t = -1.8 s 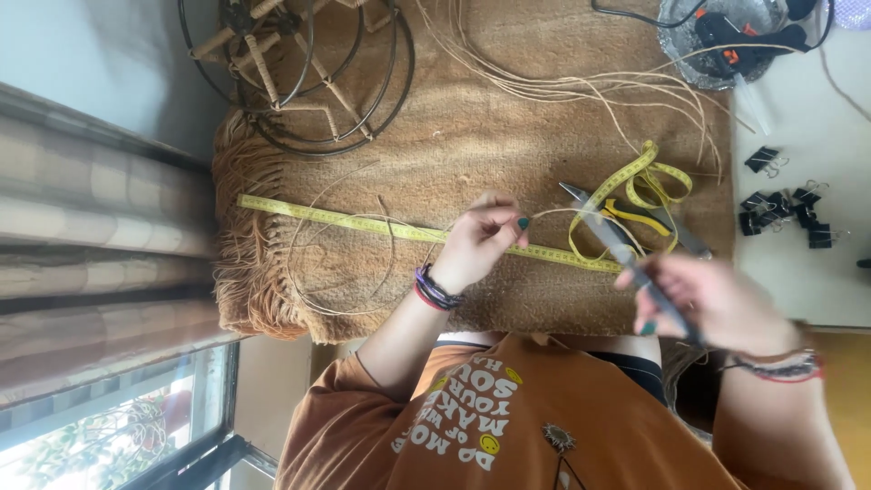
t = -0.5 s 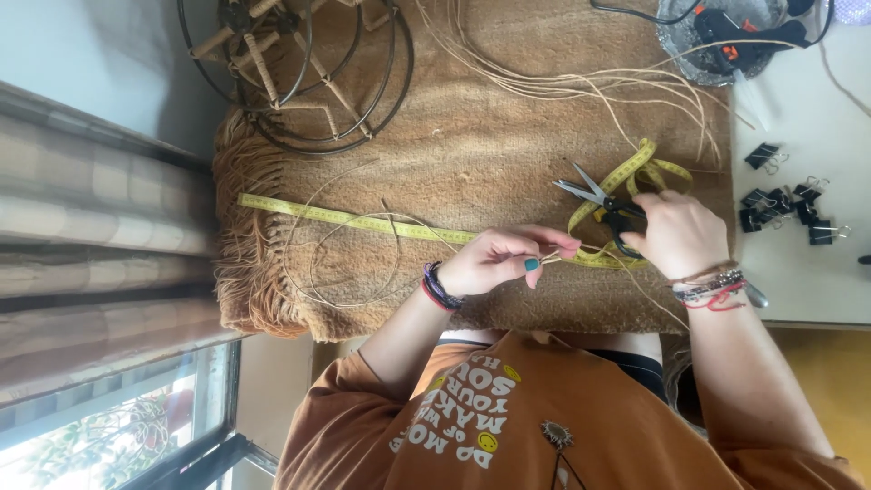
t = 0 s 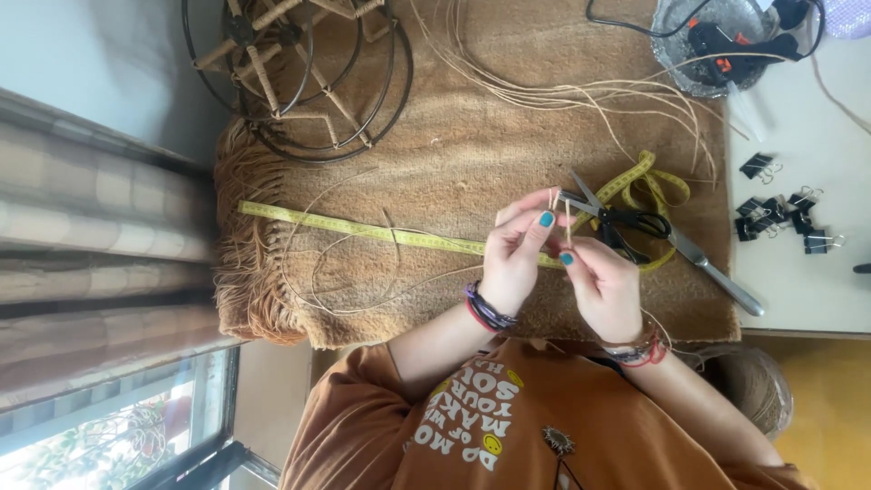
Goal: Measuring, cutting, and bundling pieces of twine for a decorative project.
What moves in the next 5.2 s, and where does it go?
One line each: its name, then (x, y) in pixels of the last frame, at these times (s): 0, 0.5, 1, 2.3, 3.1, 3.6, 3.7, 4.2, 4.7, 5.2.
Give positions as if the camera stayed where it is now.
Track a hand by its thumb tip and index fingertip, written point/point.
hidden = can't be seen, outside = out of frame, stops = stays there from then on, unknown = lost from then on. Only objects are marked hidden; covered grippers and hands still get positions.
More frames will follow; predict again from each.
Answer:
black-handled scissors: (612, 215) (612, 215) (612, 215) (612, 215) (612, 215) (615, 220) (613, 224) (602, 293) (577, 276) (574, 264)
bundle of cut twine strands: (551, 210) (570, 216) (503, 220) (556, 257) (557, 265) (549, 245) (547, 244) (531, 230) (545, 258) (551, 248)
left hand: (546, 215)/(570, 218) (566, 221)/(589, 225) (457, 160)/(467, 181) (473, 254)/(467, 235) (558, 268)/(555, 270) (538, 249)/(532, 259) (535, 248)/(528, 258) (521, 237)/(516, 256) (542, 259)/(535, 286) (549, 253)/(553, 274)
right hand: (570, 251)/(554, 251) (562, 248)/(549, 254) (593, 253)/(579, 259) (619, 266)/(607, 264) (603, 250)/(593, 249) (623, 261)/(634, 211) (627, 258)/(636, 217) (605, 333)/(593, 297) (563, 313)/(565, 297) (572, 294)/(564, 296)

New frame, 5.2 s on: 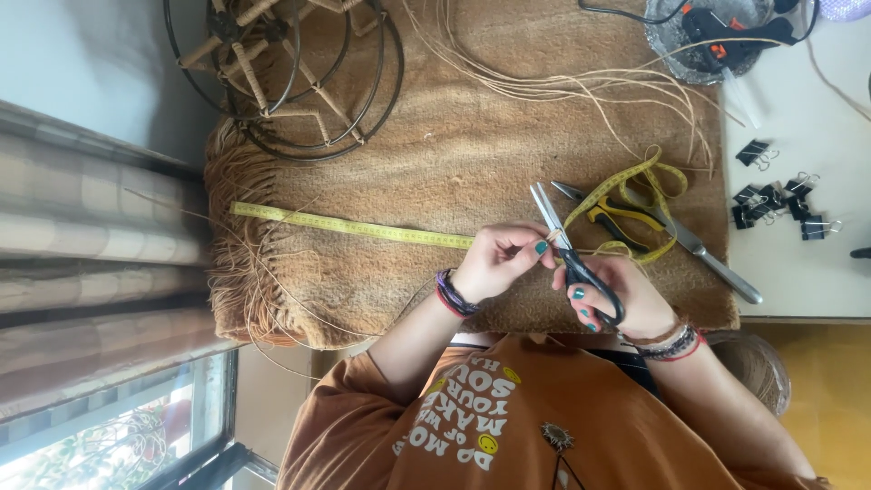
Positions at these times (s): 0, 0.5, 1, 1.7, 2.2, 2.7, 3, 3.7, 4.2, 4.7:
black-handled scissors: (570, 257) (616, 195) (604, 203) (604, 203) (604, 203) (604, 203) (604, 203) (604, 203) (608, 198) (612, 205)
bundle of cut twine strands: (547, 241) (528, 225) (542, 204) (550, 215) (433, 221) (541, 260) (500, 229) (561, 259) (553, 239) (538, 234)
left hand: (545, 247)/(549, 267) (526, 230)/(537, 243) (535, 209)/(558, 216) (542, 191)/(561, 211) (334, 153)/(346, 153) (544, 255)/(545, 259) (459, 222)/(458, 236) (547, 270)/(552, 258) (542, 247)/(535, 252) (525, 238)/(520, 246)
right hand: (569, 287)/(562, 290) (630, 223)/(642, 200) (567, 247)/(555, 257) (559, 234)/(546, 242) (631, 264)/(619, 275) (603, 262)/(598, 272) (655, 254)/(646, 263) (596, 257)/(577, 247) (625, 229)/(626, 198) (614, 237)/(635, 200)

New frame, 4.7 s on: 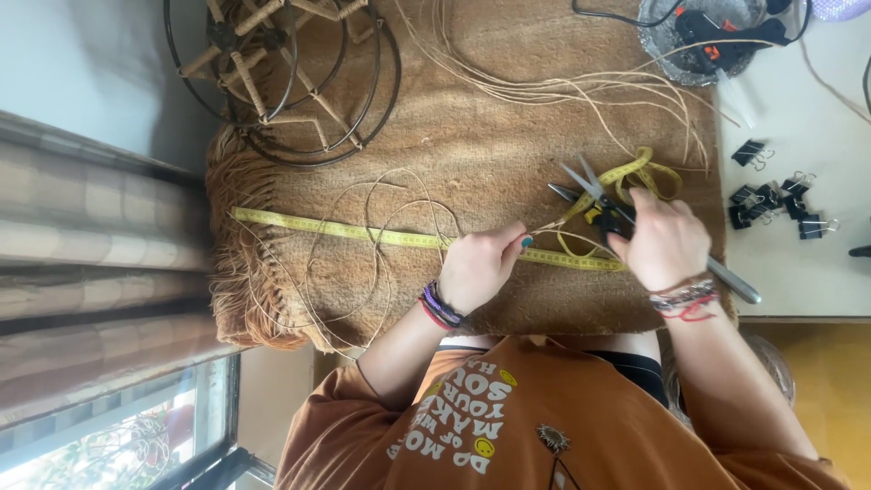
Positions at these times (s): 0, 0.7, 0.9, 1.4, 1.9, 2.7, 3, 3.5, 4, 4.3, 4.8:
black-handled scissors: (607, 204) (585, 253) (573, 265) (571, 264) (610, 198) stops
bundle of cut twine strands: (533, 234) (532, 246) (533, 252) (538, 258) (540, 245) (542, 195) (521, 205) (413, 231) (528, 245) (464, 201) (556, 248)
left hand: (521, 238)/(516, 246) (521, 243)/(514, 270) (525, 250)/(516, 277) (531, 263)/(526, 286) (527, 250)/(531, 274) (541, 199)/(562, 209) (508, 165)/(528, 178) (285, 165)/(300, 159) (515, 244)/(528, 239) (413, 203)/(407, 208) (562, 261)/(560, 236)
right hand: (611, 236)/(631, 200) (579, 298)/(568, 273) (567, 312)/(557, 281) (567, 300)/(561, 286) (637, 210)/(631, 204) (548, 233)/(550, 242) (534, 236)/(526, 247) (622, 264)/(609, 276) (584, 247)/(580, 262) (639, 242)/(632, 252) (576, 247)/(571, 246)

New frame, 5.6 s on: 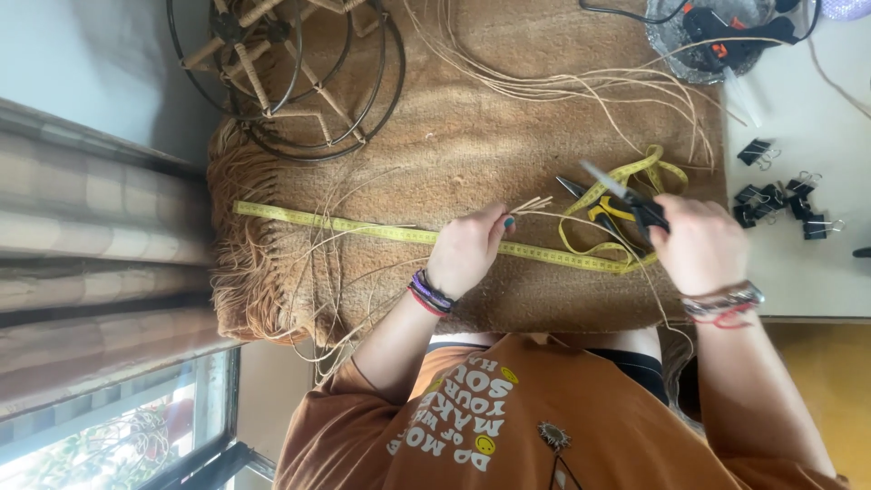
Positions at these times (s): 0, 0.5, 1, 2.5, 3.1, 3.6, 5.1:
black-handled scissors: (636, 203) (596, 250) (585, 255) (578, 266) (580, 254) (609, 225) (606, 229)
bundle of cut twine strands: (520, 211) (526, 224) (540, 250) (543, 254) (541, 253) (549, 258) (570, 232)
left hand: (503, 219)/(504, 228) (507, 230)/(512, 247) (528, 246)/(529, 267) (532, 247)/(535, 267) (529, 264)/(522, 285) (536, 264)/(530, 282) (557, 237)/(558, 250)
right hand: (651, 222)/(657, 199) (589, 295)/(580, 266) (576, 299)/(568, 268) (577, 303)/(552, 279) (578, 289)/(571, 276) (629, 252)/(634, 220) (626, 251)/(608, 232)

